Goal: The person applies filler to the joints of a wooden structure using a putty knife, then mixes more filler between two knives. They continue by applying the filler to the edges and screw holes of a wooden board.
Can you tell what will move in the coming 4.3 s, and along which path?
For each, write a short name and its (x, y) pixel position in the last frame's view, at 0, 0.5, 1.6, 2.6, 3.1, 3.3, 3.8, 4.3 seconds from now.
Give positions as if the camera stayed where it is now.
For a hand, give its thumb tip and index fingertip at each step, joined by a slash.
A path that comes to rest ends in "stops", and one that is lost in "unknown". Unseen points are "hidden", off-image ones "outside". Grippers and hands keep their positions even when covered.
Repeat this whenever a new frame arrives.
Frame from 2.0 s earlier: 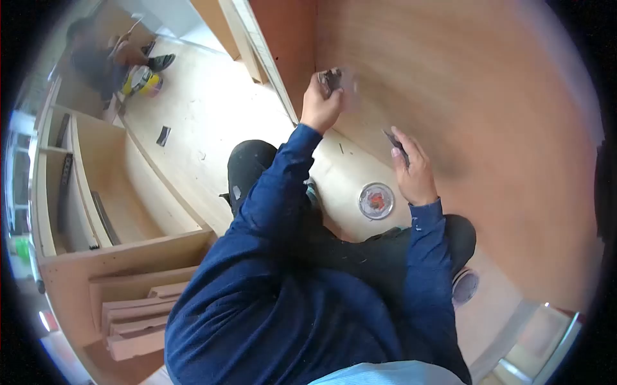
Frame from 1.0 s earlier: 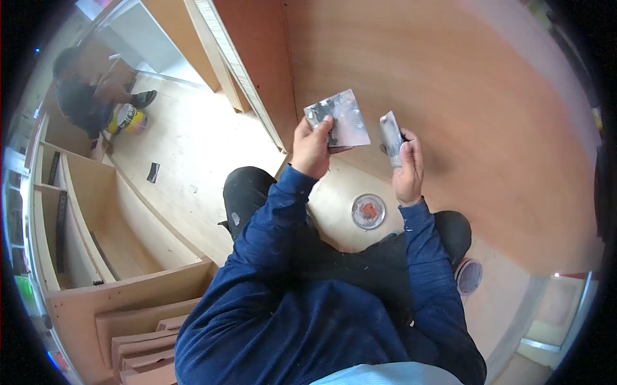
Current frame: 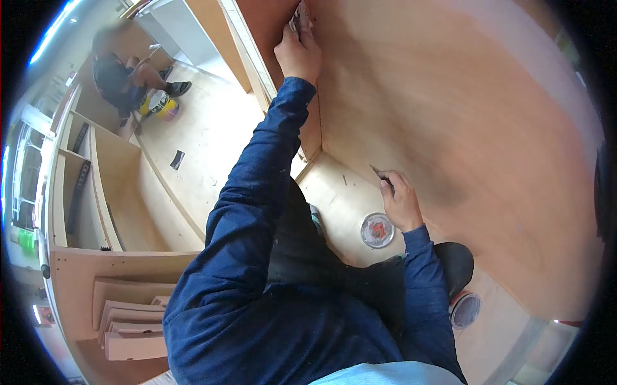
metal putty scraper with black stains: (302, 19) (321, 12) (323, 19) (334, 70) (369, 147) (373, 146) (375, 145) (348, 144)
metal putty scraper with blue-grey patches: (381, 176) (378, 170) (382, 173) (393, 168) (398, 166) (388, 162) (409, 157) (387, 172)
left hand: (305, 26)/(300, 24) (332, 31)/(320, 17) (329, 33)/(319, 18) (334, 72)/(335, 62) (364, 147)/(362, 142) (368, 150)/(371, 143) (373, 144)/(375, 134) (342, 147)/(343, 141)
right hand: (386, 182)/(384, 175) (385, 178)/(383, 170) (388, 180)/(386, 172) (393, 176)/(395, 163) (397, 175)/(396, 158) (389, 182)/(385, 166) (411, 171)/(413, 154) (391, 179)/(389, 169)

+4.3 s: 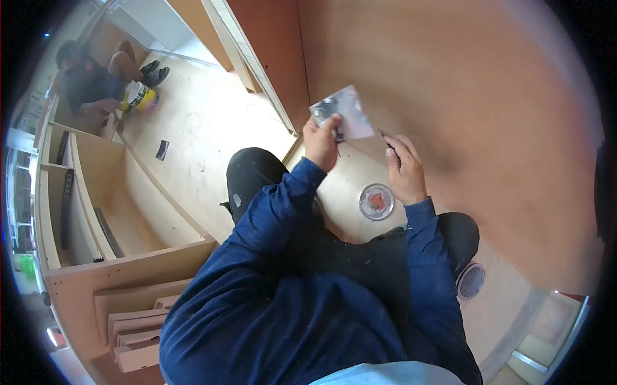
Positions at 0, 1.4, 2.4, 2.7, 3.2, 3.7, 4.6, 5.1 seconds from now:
metal putty scraper with black stains: (343, 115) (313, 108) (320, 104) (313, 120) (323, 123) (312, 107) (368, 136) (345, 115)
metal putty scraper with blue-grey patches: (389, 143) (406, 130) (404, 135) (403, 131) (399, 129) (401, 138) (400, 144) (390, 145)
left hand: (337, 119)/(337, 112) (320, 115)/(313, 107) (327, 115)/(316, 99) (320, 121)/(309, 110) (326, 126)/(320, 113) (319, 115)/(314, 107) (356, 134)/(362, 125) (334, 114)/(337, 105)
right hand: (393, 151)/(390, 140) (413, 139)/(410, 128) (412, 145)/(408, 135) (411, 142)/(409, 131) (407, 140)/(404, 129) (410, 148)/(406, 137) (404, 156)/(400, 139) (393, 153)/(389, 142)

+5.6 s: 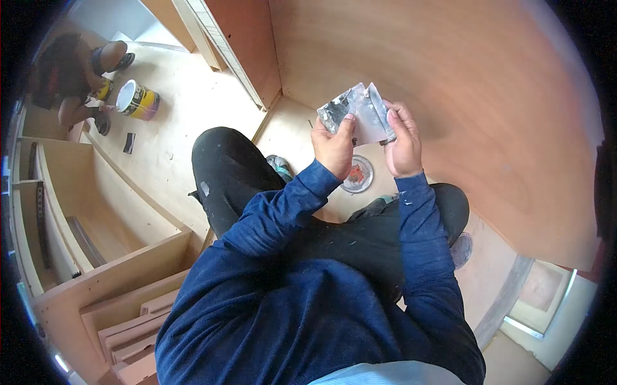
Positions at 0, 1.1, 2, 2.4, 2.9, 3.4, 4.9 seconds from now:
metal putty scraper with black stains: (349, 114) (285, 86) (296, 86) (285, 77) (307, 91) (344, 95) (350, 103)
metal putty scraper with blue-grey patches: (381, 110) (379, 120) (373, 118) (373, 119) (372, 104) (395, 107) (387, 105)
left hand: (352, 116)/(348, 108) (288, 85)/(283, 85) (300, 96)/(297, 93) (290, 82)/(287, 85) (305, 91)/(299, 86) (340, 86)/(337, 79) (348, 101)/(345, 91)
right hand: (392, 112)/(381, 105) (393, 108)/(381, 110) (387, 106)/(376, 109) (386, 107)/(376, 111) (379, 103)/(373, 95) (393, 117)/(389, 101) (385, 122)/(380, 107)

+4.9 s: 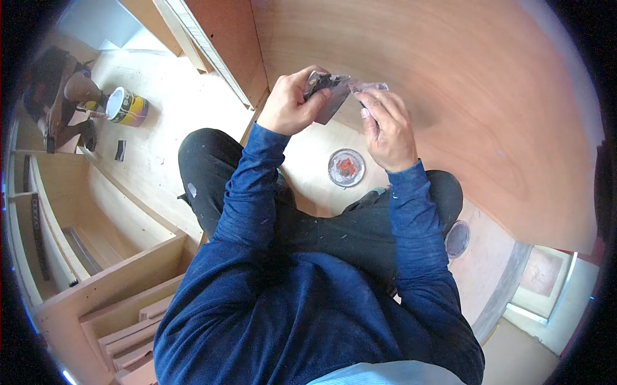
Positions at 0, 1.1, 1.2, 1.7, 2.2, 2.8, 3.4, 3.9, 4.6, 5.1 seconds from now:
metal putty scraper with black stains: (330, 94) (357, 104) (357, 104) (353, 107) (300, 86) (276, 81) (274, 77) (277, 74) (274, 83) (272, 74)
metal putty scraper with blue-grey patches: (368, 93) (389, 96) (388, 96) (379, 101) (404, 101) (382, 102) (377, 104) (374, 104) (371, 107) (372, 110)
left hand: (327, 92)/(325, 82) (355, 102)/(347, 94) (354, 102)/(346, 94) (351, 104)/(342, 96) (295, 84)/(289, 82) (274, 78)/(270, 79) (274, 77)/(267, 74) (286, 82)/(269, 67) (278, 87)/(269, 77) (275, 77)/(267, 69)
right hand: (367, 111)/(361, 96) (396, 100)/(387, 89) (394, 99)/(386, 90) (387, 102)/(379, 95) (415, 95)/(405, 88) (398, 95)/(388, 88) (392, 96)/(383, 90) (391, 96)/(379, 95) (385, 100)/(378, 96) (387, 103)/(378, 99)

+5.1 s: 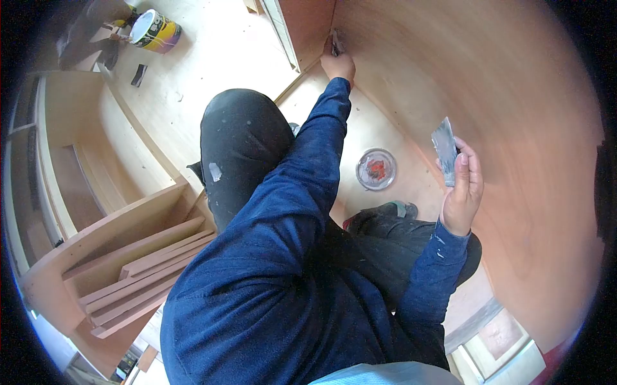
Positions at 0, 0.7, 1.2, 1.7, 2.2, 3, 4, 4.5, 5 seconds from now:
metal putty scraper with black stains: (336, 43) (356, 91) (410, 91) (430, 116) (431, 127) (438, 122) (426, 125) (429, 125) (422, 101)
metal putty scraper with blue-grey patches: (444, 150) (438, 135) (449, 140) (442, 144) (453, 150) (498, 153) (463, 173) (453, 168) (452, 163)
left hand: (339, 48)/(332, 35) (350, 91)/(350, 86) (404, 79)/(410, 72) (430, 112)/(436, 106) (438, 140)/(432, 126) (433, 120)/(439, 107) (426, 122)/(428, 120) (429, 126)/(436, 102) (393, 86)/(415, 86)
right hand: (464, 154)/(455, 141) (454, 138)/(445, 124) (472, 146)/(463, 127) (464, 146)/(452, 133) (477, 152)/(463, 138) (499, 172)/(500, 158) (455, 168)/(464, 145) (465, 184)/(466, 155) (449, 172)/(455, 160)

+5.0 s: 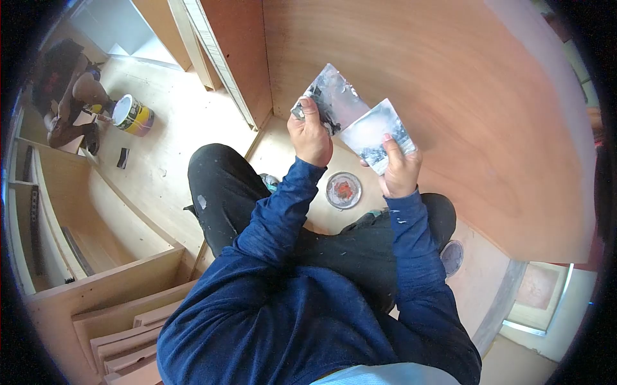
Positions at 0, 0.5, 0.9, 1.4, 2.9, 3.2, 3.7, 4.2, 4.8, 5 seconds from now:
metal putty scraper with black stains: (330, 100) (348, 110) (358, 124) (351, 116) (317, 93) (323, 97) (331, 102) (330, 103) stops
metal putty scraper with blue-grey patches: (378, 136) (381, 134) (391, 132) (417, 120) (388, 133) (363, 140) (368, 139) (371, 140) (383, 133) (379, 140)
left hand: (307, 98)/(324, 94) (336, 102)/(341, 118) (358, 115)/(351, 131) (329, 107)/(342, 101) (307, 95)/(309, 81) (302, 107)/(326, 102) (322, 108)/(329, 101) (326, 105)/(334, 102) (335, 111)/(343, 119) (311, 105)/(324, 100)
right hand: (379, 143)/(379, 132) (384, 138)/(382, 128) (396, 136)/(394, 127) (426, 127)/(424, 117) (384, 147)/(387, 137) (360, 147)/(363, 136) (357, 150)/(367, 136) (367, 144)/(369, 135) (386, 137)/(387, 131) (375, 144)/(383, 135)

